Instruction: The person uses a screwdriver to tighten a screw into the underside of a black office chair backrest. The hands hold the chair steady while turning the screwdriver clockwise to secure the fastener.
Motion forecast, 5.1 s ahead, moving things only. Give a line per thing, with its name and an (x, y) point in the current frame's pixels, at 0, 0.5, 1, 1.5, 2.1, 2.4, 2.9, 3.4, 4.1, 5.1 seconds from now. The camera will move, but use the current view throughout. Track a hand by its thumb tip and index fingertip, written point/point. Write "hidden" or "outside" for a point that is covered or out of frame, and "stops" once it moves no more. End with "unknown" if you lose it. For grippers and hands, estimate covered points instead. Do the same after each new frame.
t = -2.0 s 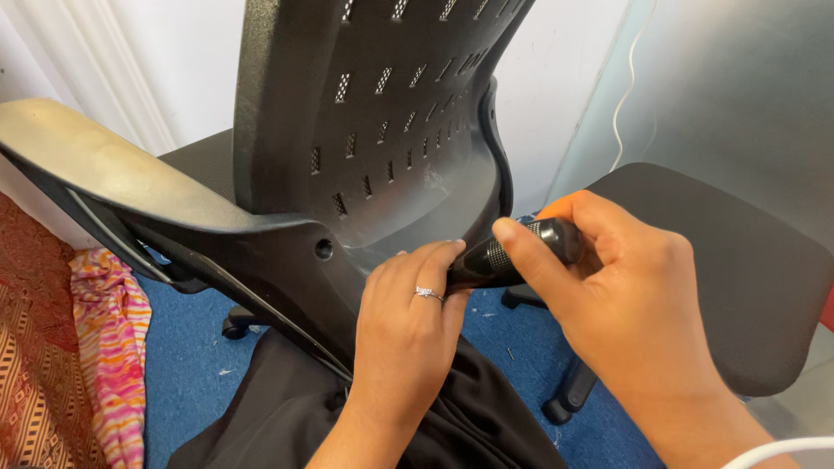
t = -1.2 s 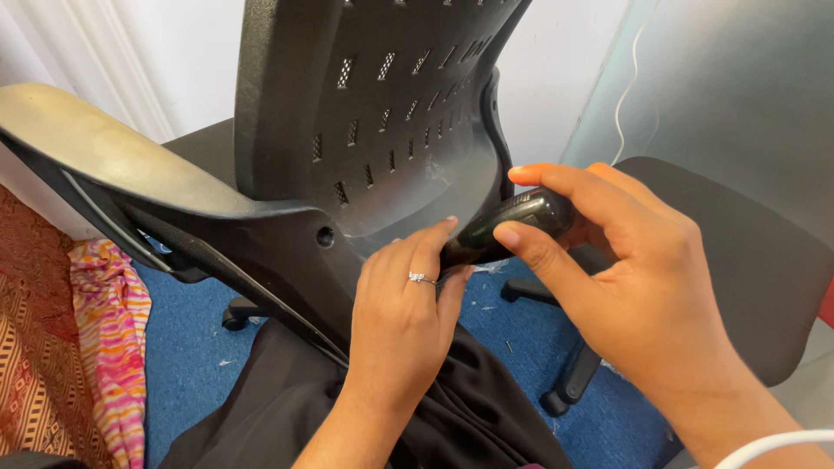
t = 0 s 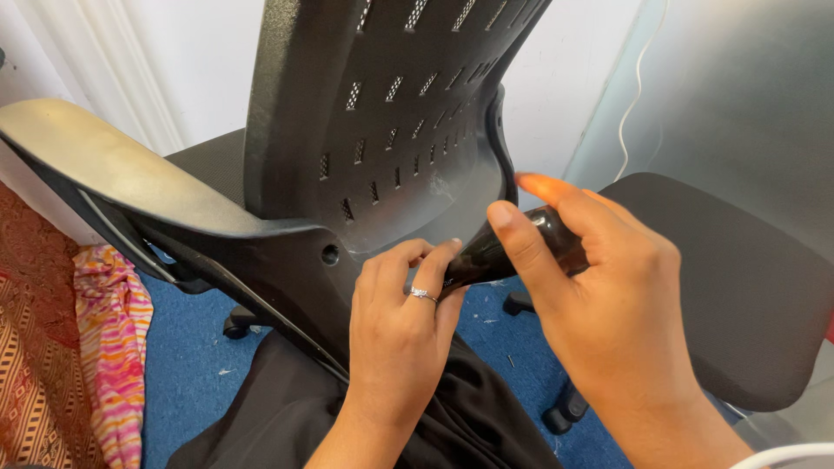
black-handled screwdriver: (493, 253) (477, 244) (479, 240) (466, 225) (472, 241) (487, 238) (470, 236) (478, 228) (479, 234) (475, 244)
left hand: (463, 289)/(451, 242) (452, 284)/(438, 241) (447, 275)/(435, 237) (457, 278)/(436, 236) (450, 278)/(444, 224) (460, 276)/(449, 231) (456, 276)/(440, 222) (449, 271)/(438, 223) (449, 273)/(441, 229) (451, 283)/(442, 226)
right hand: (504, 220)/(526, 186) (502, 224)/(524, 191) (529, 211)/(526, 158) (478, 243)/(504, 186) (491, 245)/(505, 173) (475, 227)/(531, 200) (488, 226)/(511, 175) (512, 229)/(530, 157) (521, 246)/(520, 172) (471, 263)/(502, 191)

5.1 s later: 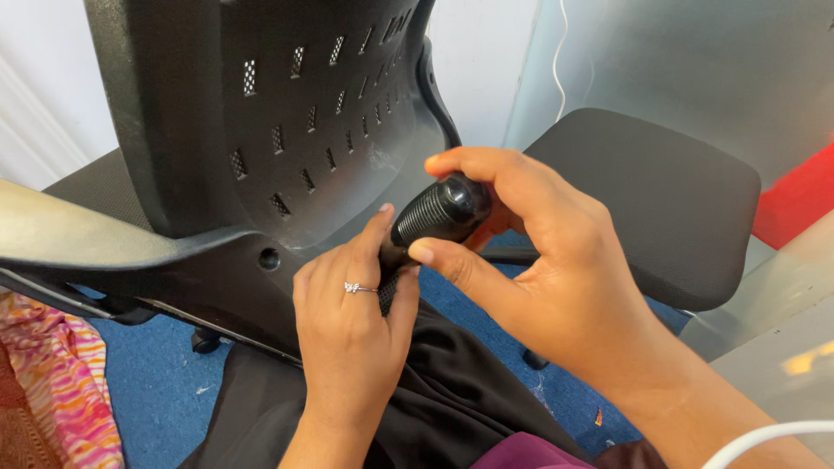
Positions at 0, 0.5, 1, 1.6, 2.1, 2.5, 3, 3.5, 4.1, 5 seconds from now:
black-handled screwdriver: (422, 224) (433, 245) (442, 242) (444, 235) (435, 242) (439, 231) (436, 227) (431, 227) stops
left hand: (409, 267)/(387, 210) (410, 276)/(396, 219) (411, 277)/(402, 243) (417, 268)/(404, 235) (418, 270)/(407, 223) (423, 268)/(401, 219) (414, 265)/(396, 220) (413, 265)/(391, 227) stops
right hand: (417, 247)/(437, 164) (453, 270)/(428, 205) (422, 233)/(457, 225) (427, 234)/(456, 197) (468, 261)/(441, 196) (440, 220)/(463, 169) (482, 230)/(479, 126) (462, 200)/(483, 168) (448, 198)/(485, 184) (431, 203)/(449, 155)

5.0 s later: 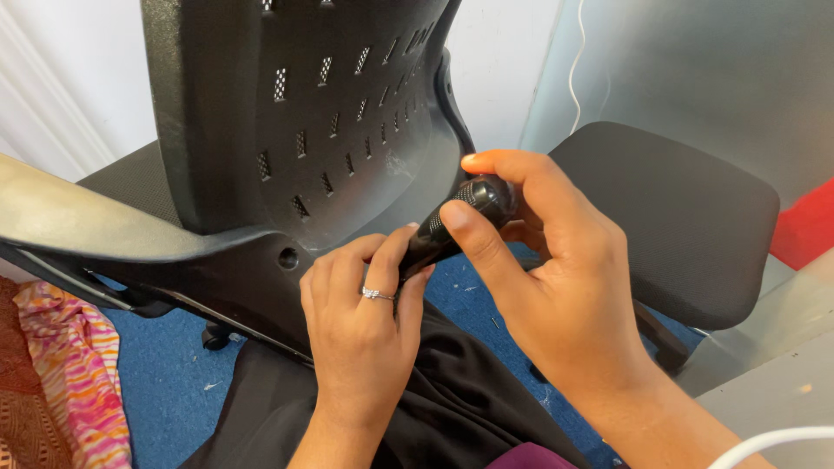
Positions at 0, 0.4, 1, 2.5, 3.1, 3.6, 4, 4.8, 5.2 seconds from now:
right hand: (450, 208)/(469, 162) (458, 207)/(475, 159) (475, 240)/(462, 174) (476, 254)/(458, 188) (432, 214)/(465, 190) (451, 245)/(464, 178) (440, 236)/(475, 180) (435, 204)/(490, 196) (452, 229)/(450, 164)

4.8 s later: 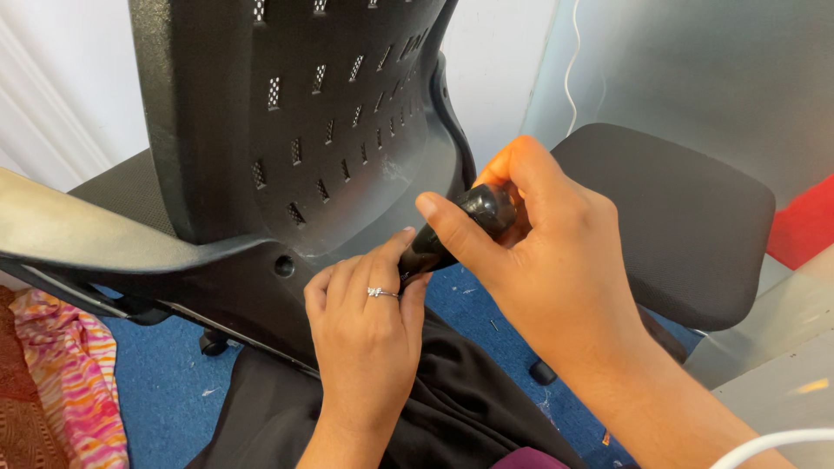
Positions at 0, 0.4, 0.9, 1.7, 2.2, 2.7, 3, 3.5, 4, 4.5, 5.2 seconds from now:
black-handled screwdriver: (447, 236) (447, 230) (459, 229) (453, 223) (451, 216) (459, 226) (462, 223) (454, 218) stops
left hand: (428, 273)/(405, 232) (431, 273)/(407, 230) (437, 270)/(414, 230) (435, 269)/(415, 236) (435, 263)/(415, 231) (445, 270)/(422, 241) (445, 269)/(424, 234) (443, 262)/(422, 231) (444, 263)/(423, 227) (438, 263)/(417, 219) (440, 264)/(420, 222)
right hand: (435, 210)/(490, 201) (452, 235)/(450, 171) (453, 197)/(506, 214) (441, 195)/(474, 177) (481, 196)/(482, 149) (471, 210)/(476, 151) (479, 214)/(479, 160) (487, 201)/(480, 131) (456, 184)/(499, 174) (473, 195)/(484, 150) (481, 195)/(472, 151)

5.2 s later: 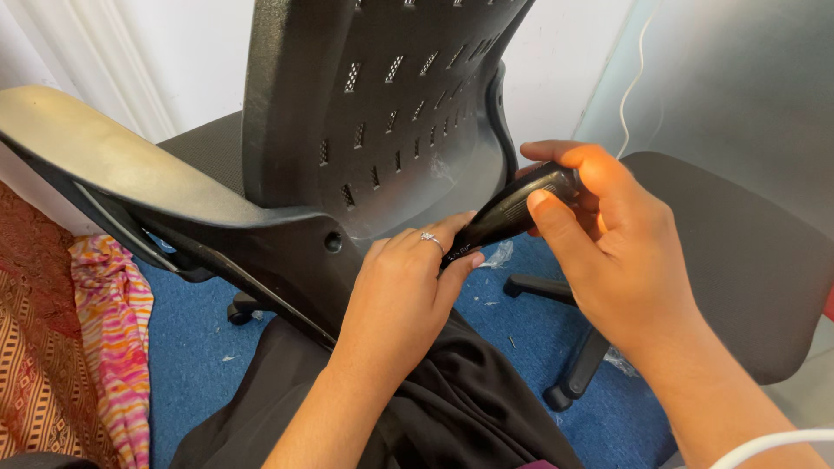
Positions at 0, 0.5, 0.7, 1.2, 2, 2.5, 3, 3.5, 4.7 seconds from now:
right hand: (533, 194)/(528, 152) (521, 180)/(543, 182) (547, 190)/(537, 137) (502, 178)/(549, 186) (493, 180)/(525, 179) (524, 209)/(528, 147) (502, 178)/(557, 170) (513, 174)/(538, 145) (511, 171)/(540, 132)

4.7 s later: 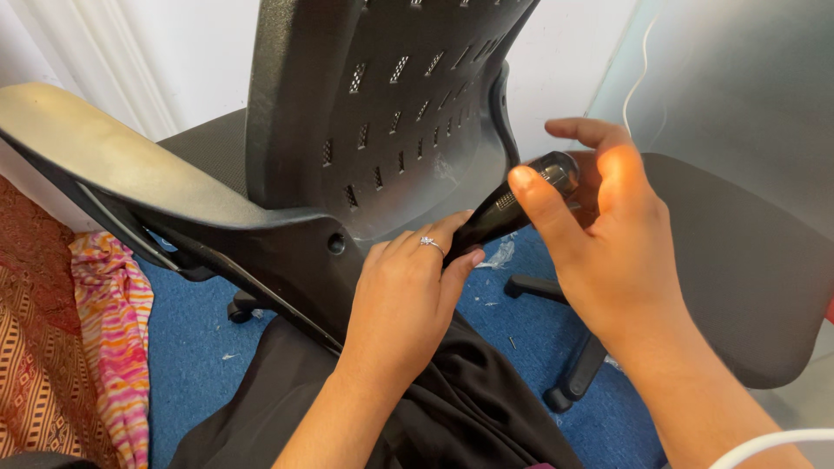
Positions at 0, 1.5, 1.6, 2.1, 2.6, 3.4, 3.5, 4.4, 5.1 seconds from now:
black-handled screwdriver: (504, 208) (492, 205) (494, 202) (480, 190) (477, 194) (478, 194) (477, 191) (473, 181) (473, 181)
left hand: (481, 255)/(464, 215) (471, 250)/(457, 219) (472, 248)/(458, 216) (460, 246)/(443, 210) (464, 245)/(448, 210) (465, 246)/(448, 211) (464, 244)/(448, 210) (456, 243)/(442, 205) (454, 244)/(445, 202)
right hand: (520, 173)/(549, 133) (543, 202)/(541, 122) (535, 200)/(522, 130) (508, 179)/(515, 113) (480, 182)/(505, 124) (473, 179)/(501, 125) (472, 166)/(497, 125) (513, 189)/(504, 116) (510, 202)/(515, 122)

